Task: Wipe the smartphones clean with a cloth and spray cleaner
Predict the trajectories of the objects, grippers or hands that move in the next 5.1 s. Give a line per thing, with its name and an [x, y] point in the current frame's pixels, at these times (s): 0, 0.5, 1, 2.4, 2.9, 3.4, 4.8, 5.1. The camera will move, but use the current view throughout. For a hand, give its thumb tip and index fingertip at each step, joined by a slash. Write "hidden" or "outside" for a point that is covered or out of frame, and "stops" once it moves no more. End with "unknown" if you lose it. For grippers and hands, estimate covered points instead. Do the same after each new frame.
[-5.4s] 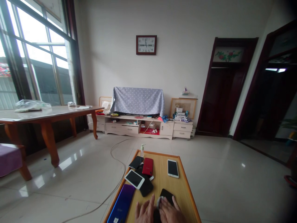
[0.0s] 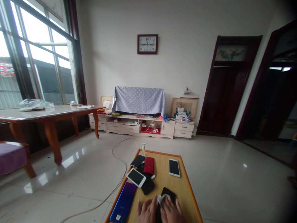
small white wiping cloth: [162, 199] [168, 194] hidden [179, 191] [176, 190] [177, 191] [183, 194] [176, 199]
black smartphone: [165, 203] [166, 206] [168, 203] [172, 196] [172, 196] [172, 196] [177, 197] [177, 196]
left hand: [157, 216]/[157, 196] [159, 218]/[159, 199] [158, 219]/[160, 201] [164, 209]/[164, 194] unknown
right hand: [162, 210]/[160, 201] [166, 204]/[164, 196] unknown

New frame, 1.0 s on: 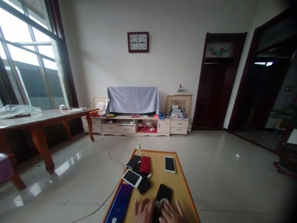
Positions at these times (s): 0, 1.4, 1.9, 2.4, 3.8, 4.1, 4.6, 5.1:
small white wiping cloth: hidden [173, 187] [170, 186] [171, 187] [176, 190] [170, 196] [164, 195] [161, 194]
black smartphone: [162, 200] [167, 193] [167, 193] [167, 193] [171, 194] stops
left hand: [153, 218]/[155, 199] [159, 206]/[159, 192] unknown

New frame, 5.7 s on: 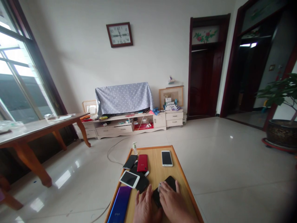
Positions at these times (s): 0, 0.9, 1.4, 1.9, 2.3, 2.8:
small white wiping cloth: [160, 188] [163, 192] [167, 191] [172, 187] [173, 186] [166, 189]
left hand: [156, 208]/[151, 186] [158, 208]/[156, 192] stops
right hand: [161, 194]/[156, 188] [163, 202]/[160, 193] [167, 201]/[164, 193] [173, 193]/[169, 189] [172, 193]/[168, 191] [167, 196]/[162, 193]

